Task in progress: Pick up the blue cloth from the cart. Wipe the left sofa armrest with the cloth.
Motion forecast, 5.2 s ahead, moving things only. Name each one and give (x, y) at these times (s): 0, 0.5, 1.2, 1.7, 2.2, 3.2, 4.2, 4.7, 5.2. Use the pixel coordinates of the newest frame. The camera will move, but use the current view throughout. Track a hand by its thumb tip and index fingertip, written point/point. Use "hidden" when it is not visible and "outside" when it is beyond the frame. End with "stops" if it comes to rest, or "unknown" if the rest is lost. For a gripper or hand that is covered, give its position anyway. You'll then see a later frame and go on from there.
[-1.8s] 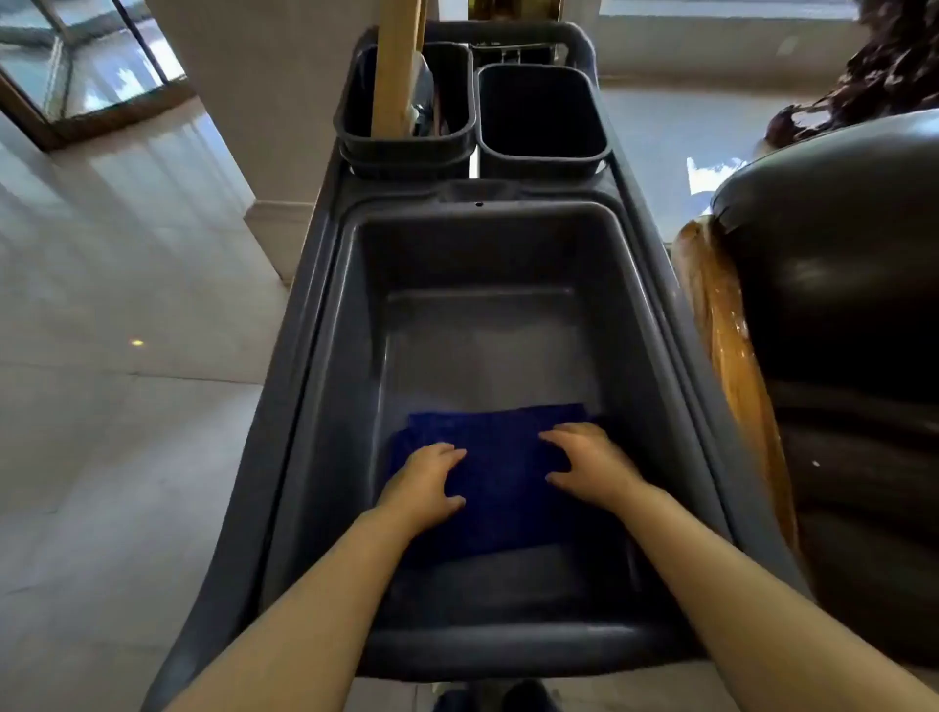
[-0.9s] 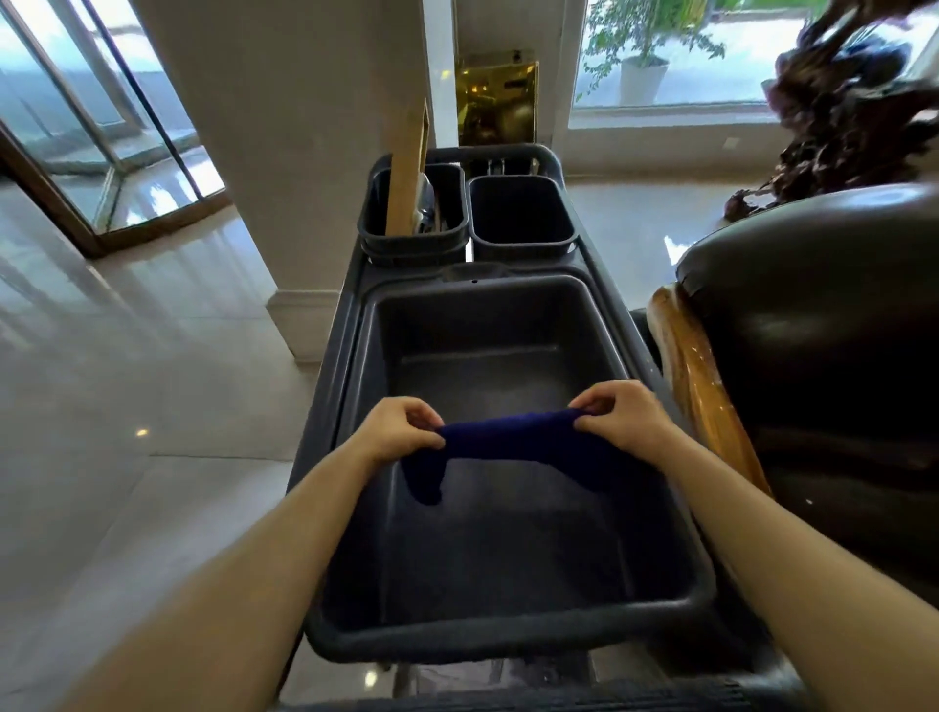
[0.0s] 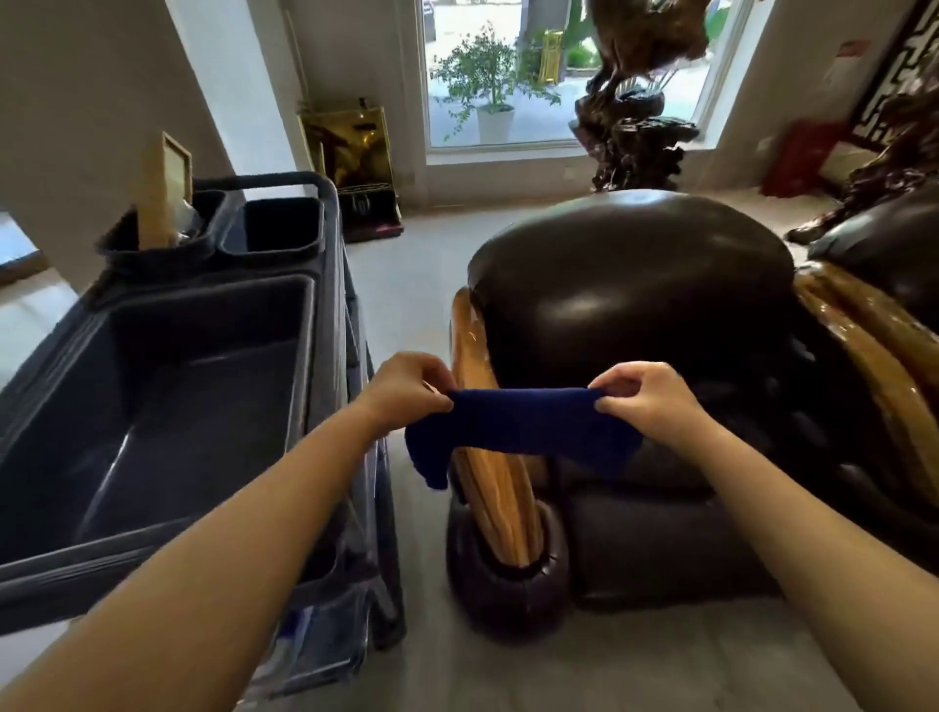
blue cloth: (521, 421) (532, 424) (491, 393) (486, 394) (485, 385) (473, 346) (472, 330) (477, 349) (520, 281)
left hand: (445, 405)/(456, 396) (476, 413)/(481, 404) (456, 386)/(461, 380) (454, 380)/(459, 372) (470, 369)/(460, 349) (469, 358)/(466, 337) (463, 332)/(463, 319) (464, 347)/(467, 342) (504, 280)/(508, 272)
right hand: (595, 409)/(588, 394) (581, 412)/(577, 401) (522, 384)/(518, 375) (515, 377)/(510, 369) (491, 362)/(500, 341) (478, 355)/(484, 335) (482, 331)/(481, 319) (490, 346)/(486, 341) (535, 281)/(535, 273)

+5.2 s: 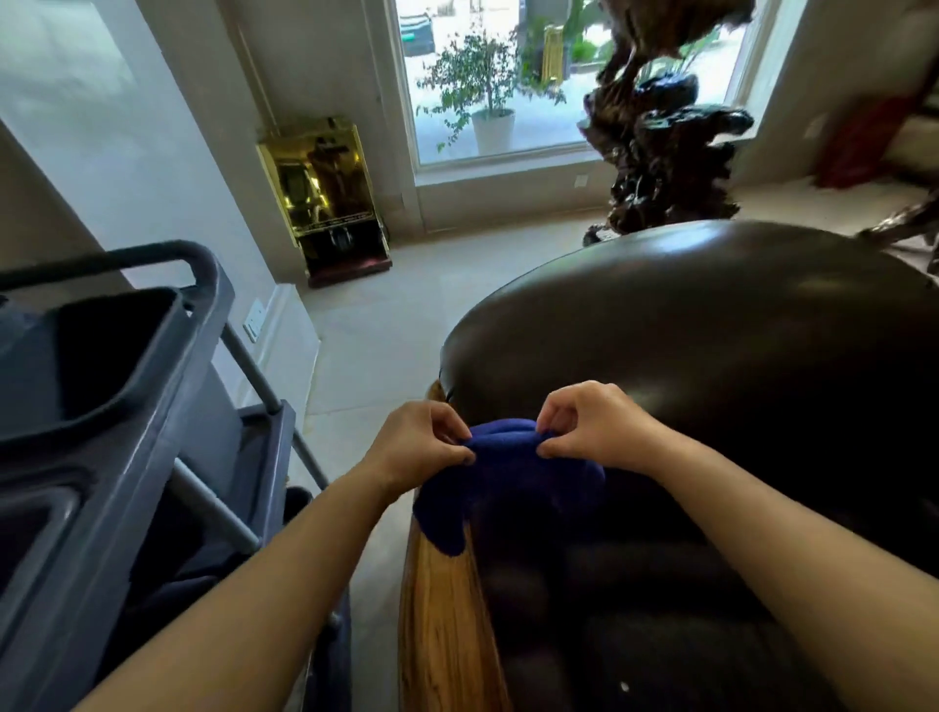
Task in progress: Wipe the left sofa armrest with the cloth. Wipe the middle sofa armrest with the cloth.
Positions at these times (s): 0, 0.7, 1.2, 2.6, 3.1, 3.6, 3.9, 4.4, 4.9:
blue cloth: (505, 458) hidden hidden outside outside outside outside outside outside

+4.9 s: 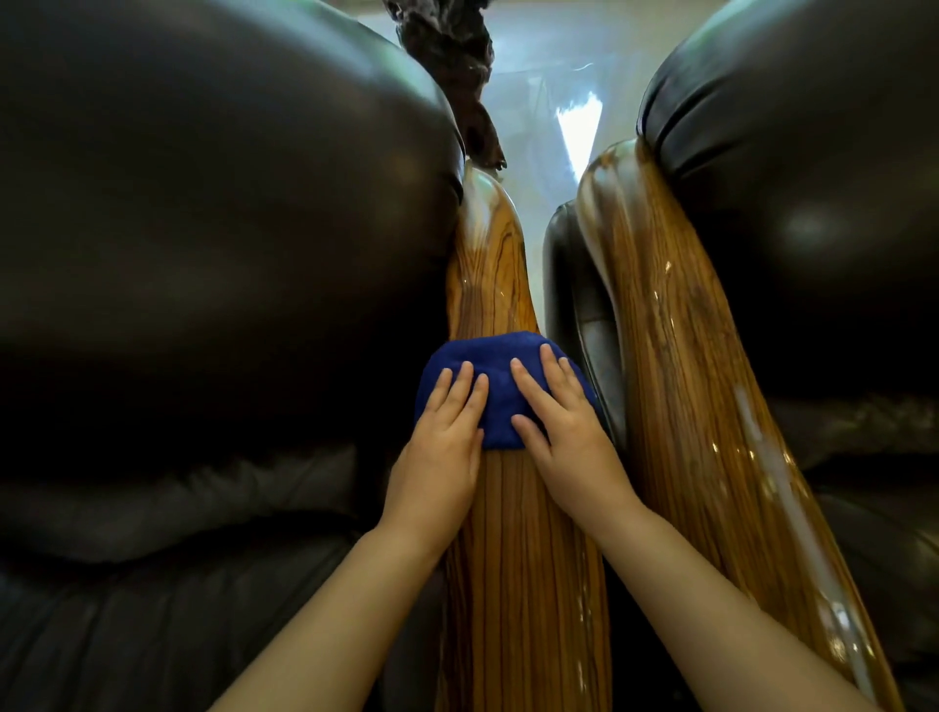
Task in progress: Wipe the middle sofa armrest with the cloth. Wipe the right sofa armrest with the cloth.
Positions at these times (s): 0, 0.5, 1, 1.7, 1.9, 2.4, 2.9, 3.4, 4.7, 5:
blue cloth: (499, 391) (494, 316) (491, 295) (530, 344) (640, 371) outside outside outside (785, 545) (739, 416)
left hand: (482, 423)/(483, 365) (460, 334)/(463, 284) (454, 304)/(458, 267) (463, 340)/(465, 320) (537, 358)/(541, 328) outside outside outside (774, 588)/(766, 515) (726, 448)/(729, 382)
right hand: (511, 411)/(523, 349) (532, 335)/(523, 286) (525, 305)/(520, 276) (591, 334)/(584, 312) (739, 361)/(728, 326) outside outside outside (792, 563)/(828, 502) (742, 437)/(775, 373)

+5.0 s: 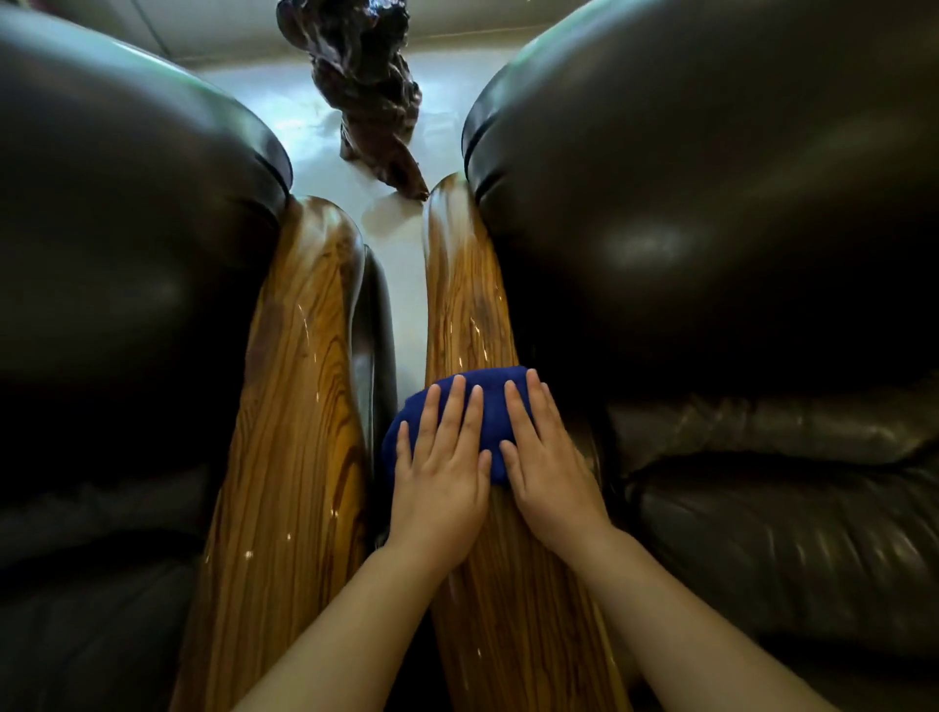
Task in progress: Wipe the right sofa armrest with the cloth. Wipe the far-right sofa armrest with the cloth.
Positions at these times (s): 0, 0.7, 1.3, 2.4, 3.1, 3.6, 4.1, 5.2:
blue cloth: (490, 420) (475, 320) (479, 336) hidden hidden outside outside outside
left hand: (483, 451)/(470, 388) (457, 332)/(454, 279) (452, 330)/(459, 306) unknown
right hand: (501, 440)/(519, 379) (497, 330)/(495, 281) (505, 335)/(499, 316) unknown

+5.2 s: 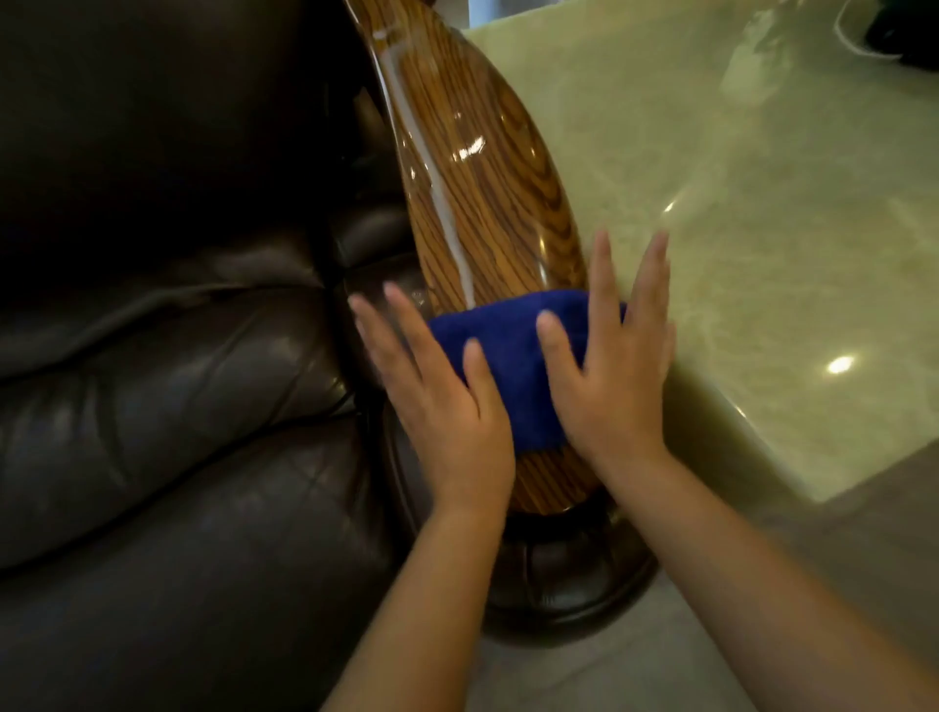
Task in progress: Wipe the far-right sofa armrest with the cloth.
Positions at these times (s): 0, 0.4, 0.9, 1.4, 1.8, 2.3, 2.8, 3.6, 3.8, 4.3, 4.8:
blue cloth: (516, 367) (502, 309) (476, 193) (456, 125) (429, 49) (419, 37) (387, 5) outside outside (417, 22) outside
left hand: (475, 337)/(397, 282) (471, 281)/(404, 222) (467, 239)/(423, 153) (451, 160)/(405, 69) (422, 91)/(376, 6) (415, 80)/outside (384, 21)/outside outside outside (386, 5)/(395, 1) outside
right hand: (543, 312)/(603, 232) (514, 283)/(571, 209) (490, 230)/(513, 138) (469, 159)/(490, 72) (440, 79)/(447, 1) (432, 61)/(417, 4) (396, 12)/outside outside outside outside/(425, 2) outside

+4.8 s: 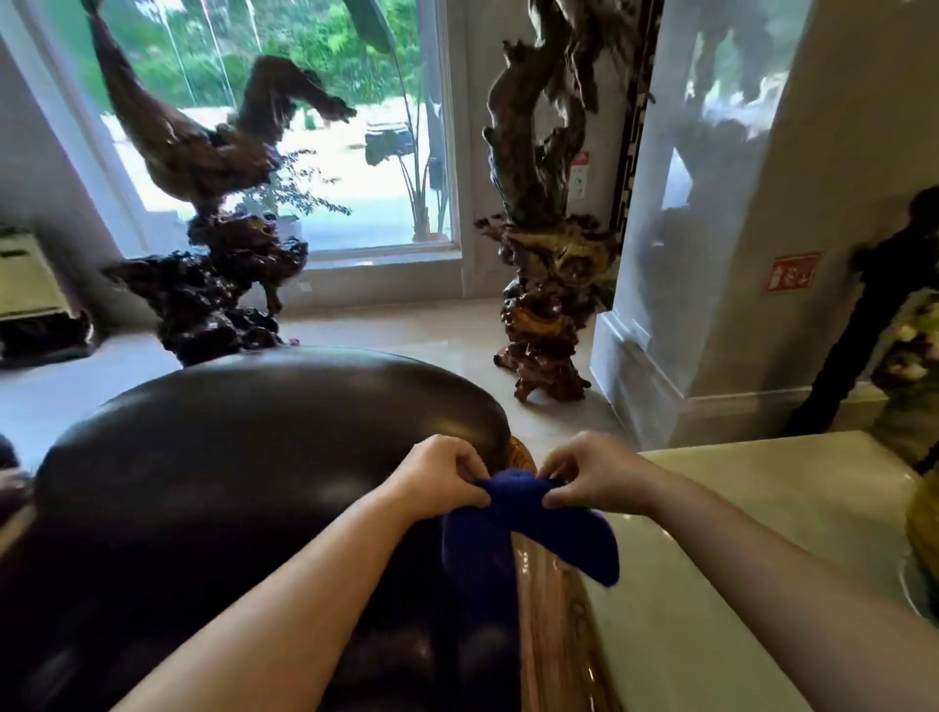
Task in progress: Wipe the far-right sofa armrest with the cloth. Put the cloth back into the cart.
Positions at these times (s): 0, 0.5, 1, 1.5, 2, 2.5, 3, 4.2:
blue cloth: (515, 508) outside hidden hidden hidden hidden hidden hidden
left hand: (488, 505)/(485, 488) outside unknown
right hand: (541, 503)/(531, 488) outside unknown

